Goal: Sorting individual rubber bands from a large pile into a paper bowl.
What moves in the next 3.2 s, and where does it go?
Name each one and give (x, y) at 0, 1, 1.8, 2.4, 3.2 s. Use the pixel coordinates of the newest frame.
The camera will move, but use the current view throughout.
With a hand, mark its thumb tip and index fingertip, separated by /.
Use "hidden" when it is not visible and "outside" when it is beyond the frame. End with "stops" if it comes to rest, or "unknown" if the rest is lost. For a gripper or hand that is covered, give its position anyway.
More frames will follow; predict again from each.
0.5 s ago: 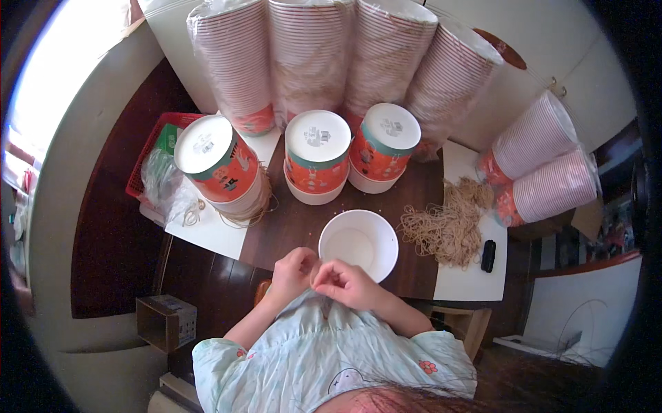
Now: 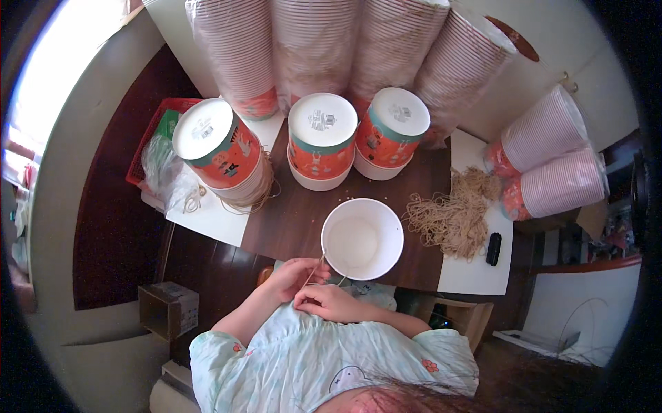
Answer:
open paper bowl with white interior: (362, 239) (362, 239) (360, 236) (397, 226) (387, 235)
piece of tan twine: (310, 276) (312, 277) (400, 302) (404, 270) (406, 242)
left hand: (315, 260)/(324, 268) (317, 260)/(319, 261) (360, 208)/(362, 196) (366, 209)/(361, 202) (349, 232)/(344, 226)
right hand: (299, 309)/(298, 304) (305, 317)/(300, 316) (481, 348)/(471, 353) (381, 235)/(378, 231) (366, 234)/(367, 236)

